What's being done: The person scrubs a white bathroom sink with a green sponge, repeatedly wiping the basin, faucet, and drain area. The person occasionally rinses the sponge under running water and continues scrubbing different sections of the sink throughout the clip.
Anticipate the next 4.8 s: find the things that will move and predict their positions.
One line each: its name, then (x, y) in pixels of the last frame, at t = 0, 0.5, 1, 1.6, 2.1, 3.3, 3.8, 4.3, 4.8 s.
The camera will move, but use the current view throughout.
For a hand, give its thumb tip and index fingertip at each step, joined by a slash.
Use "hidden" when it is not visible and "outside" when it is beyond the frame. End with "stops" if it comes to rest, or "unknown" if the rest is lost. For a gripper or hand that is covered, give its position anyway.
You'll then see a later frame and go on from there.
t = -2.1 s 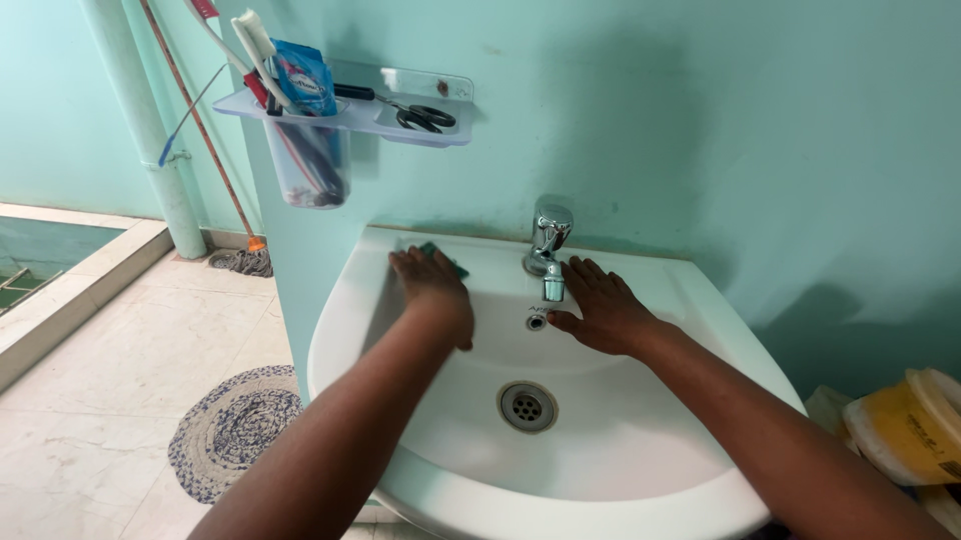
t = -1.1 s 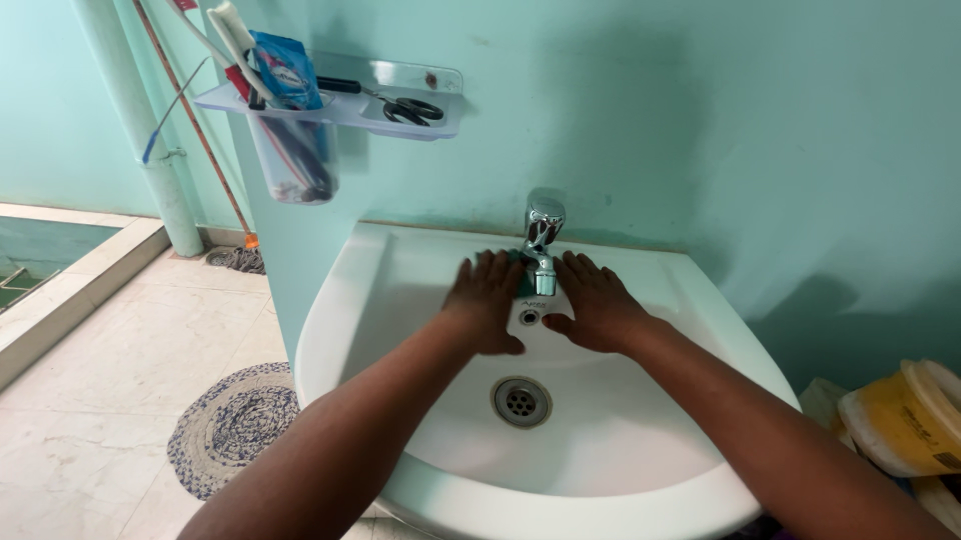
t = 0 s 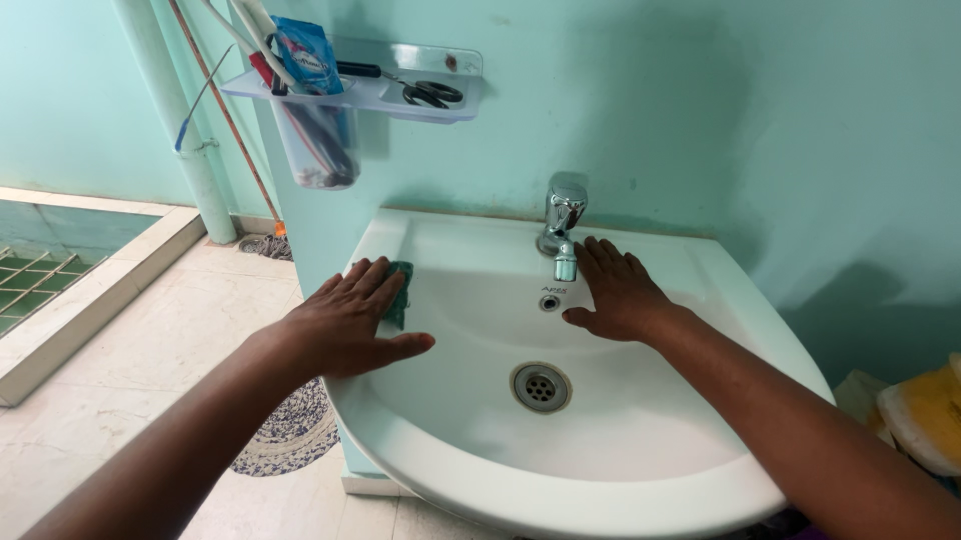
green scrub sponge: (396, 294) (408, 226) (431, 227) (538, 244) (447, 258) (451, 235) (447, 258) (450, 260) (468, 247)
left hand: (428, 342)/(399, 270) (436, 270)/(396, 207) (470, 249)/(425, 209) (558, 279)/(525, 225) (465, 337)/(439, 238) (475, 322)/(443, 219) (465, 347)/(439, 240) (465, 350)/(441, 241) (495, 332)/(462, 229)

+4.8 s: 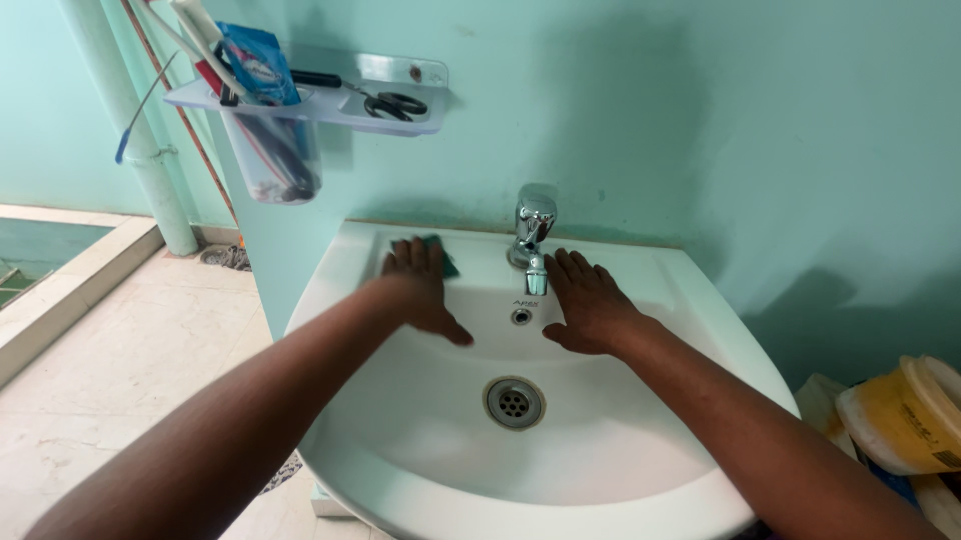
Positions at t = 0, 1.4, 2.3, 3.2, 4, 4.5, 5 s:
green scrub sponge: (438, 258) hidden (483, 267) hidden (574, 249) (658, 290) (530, 332)
left hand: (467, 344)/(433, 239) (447, 253)/(445, 217) (458, 225)/(448, 228) (455, 217)/(449, 224) (467, 248)/(456, 241) (478, 249)/(465, 239) (548, 221)/(538, 180)
right hand: (548, 332)/(549, 258) (445, 334)/(440, 245) (493, 336)/(475, 256) (448, 319)/(431, 259) (589, 322)/(569, 247) (646, 327)/(641, 281) (547, 325)/(523, 322)

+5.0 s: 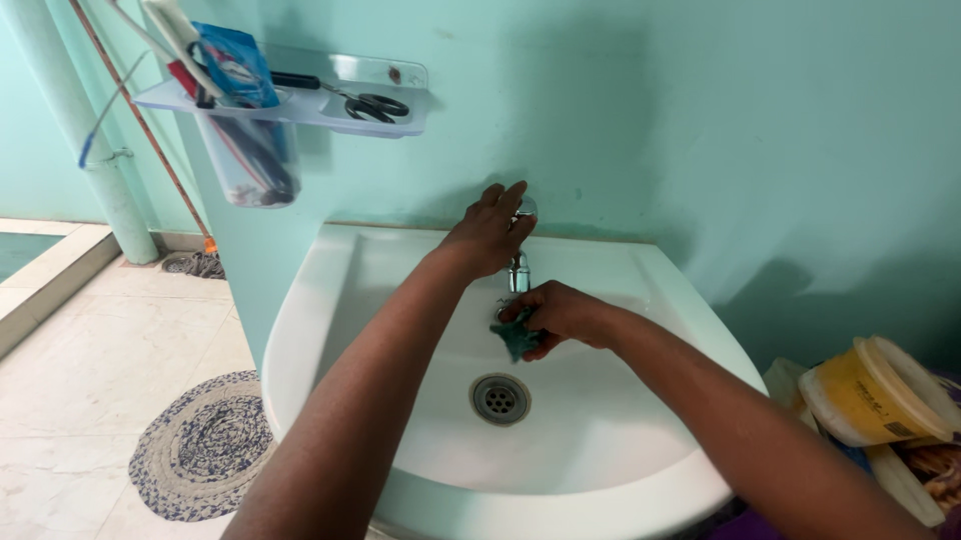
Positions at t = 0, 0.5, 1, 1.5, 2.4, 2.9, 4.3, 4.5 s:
green scrub sponge: (515, 334) (505, 324) (513, 321) (507, 319) (517, 335) (532, 325) (549, 350) (560, 330)
left hand: (529, 223)/(517, 182) (536, 225)/(517, 194) (538, 227)/(508, 197) (533, 227)/(519, 190) (536, 222)/(521, 187) (509, 216)/(484, 181) (459, 258)/(450, 239) (458, 257)/(450, 238)
right hand: (532, 326)/(508, 324) (511, 334)/(503, 323) (510, 323)/(502, 320) (506, 318)/(499, 319) (512, 343)/(502, 333) (530, 349)/(516, 336) (548, 356)/(532, 340) (556, 330)/(538, 325)

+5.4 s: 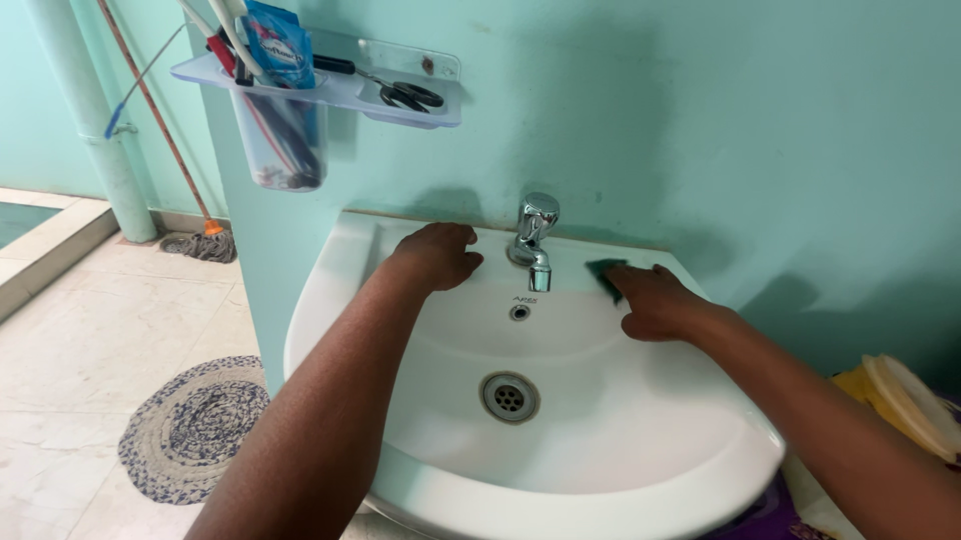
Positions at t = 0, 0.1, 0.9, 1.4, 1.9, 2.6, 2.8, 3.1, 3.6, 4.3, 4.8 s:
green scrub sponge: (608, 278) (602, 295) (627, 270) (574, 252) (511, 289) (497, 286) (510, 280) (445, 251) (433, 244) (469, 254) (470, 272)
left hand: (478, 259)/(469, 240) (475, 262)/(467, 242) (472, 265)/(467, 248) (472, 264)/(468, 253) (495, 266)/(481, 270) (490, 279)/(487, 249) (514, 344)/(500, 255) (476, 326)/(433, 234) (462, 324)/(419, 227) (477, 330)/(463, 236) (477, 343)/(467, 258)
right hand: (637, 319)/(608, 269) (622, 315)/(608, 281) (636, 337)/(621, 262) (584, 322)/(572, 252) (551, 346)/(511, 275) (564, 344)/(527, 286) (575, 334)/(554, 270) stops

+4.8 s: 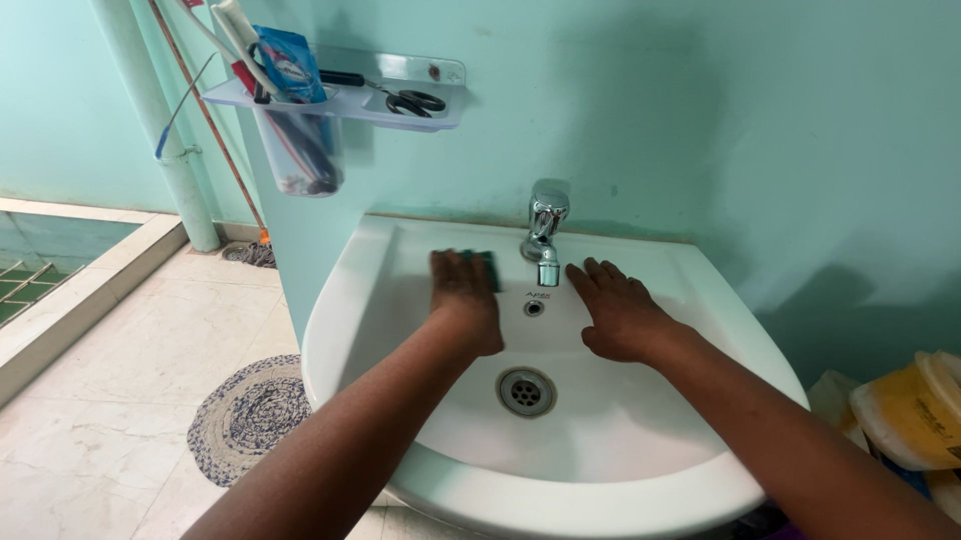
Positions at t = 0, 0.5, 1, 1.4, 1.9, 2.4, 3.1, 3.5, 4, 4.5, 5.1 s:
green scrub sponge: (482, 270) (444, 249) (527, 308) (544, 323) (553, 335) (555, 339) (557, 346) (606, 210) (568, 380) (551, 399) (542, 205)
left hand: (491, 340)/(479, 256) (445, 286)/(431, 242) (521, 317)/(519, 311) (554, 320)/(545, 320) (532, 329)/(538, 316) (520, 280)/(521, 283) (524, 270)/(522, 273) (504, 242)/(499, 244) (490, 270)/(478, 257) stops
right hand: (595, 331)/(574, 266) (593, 331)/(574, 267) (548, 327)/(547, 294) (530, 352)/(535, 307) (543, 352)/(536, 338) (514, 351)/(537, 360) (572, 339)/(564, 335) (632, 196)/(622, 191) (627, 319)/(567, 266) (570, 396)/(560, 379) (555, 186)/(541, 182)

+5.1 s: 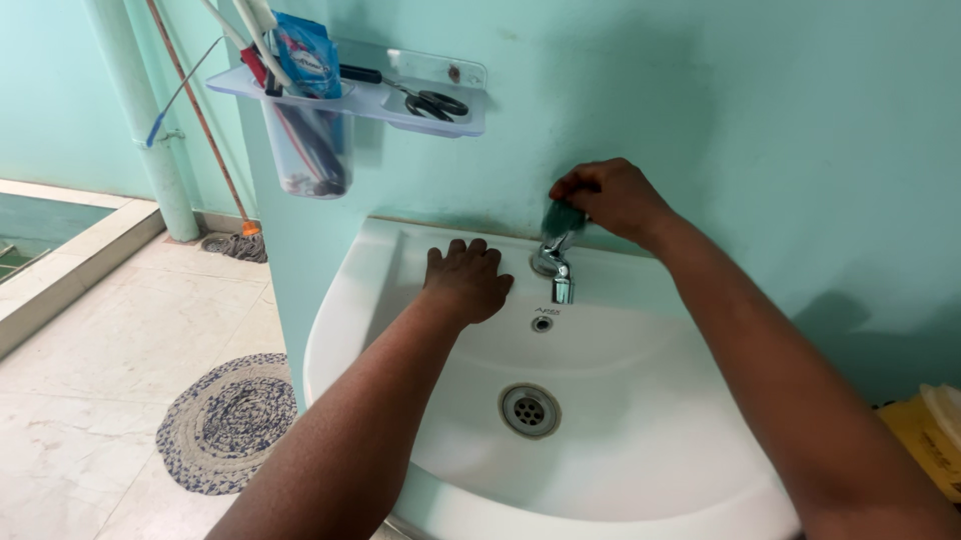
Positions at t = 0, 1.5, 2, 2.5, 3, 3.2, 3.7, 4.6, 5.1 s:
green scrub sponge: (562, 219) (535, 249) (547, 216) (546, 213) (573, 209) (605, 217) (578, 277) (630, 269) (630, 257)
right hand: (573, 200)/(558, 196) (548, 233)/(543, 219) (576, 193)/(578, 216) (545, 220)/(564, 239) (570, 218)/(582, 228) (623, 214)/(627, 219) (595, 348)/(575, 281) (641, 255)/(631, 255) (629, 232)/(645, 248)

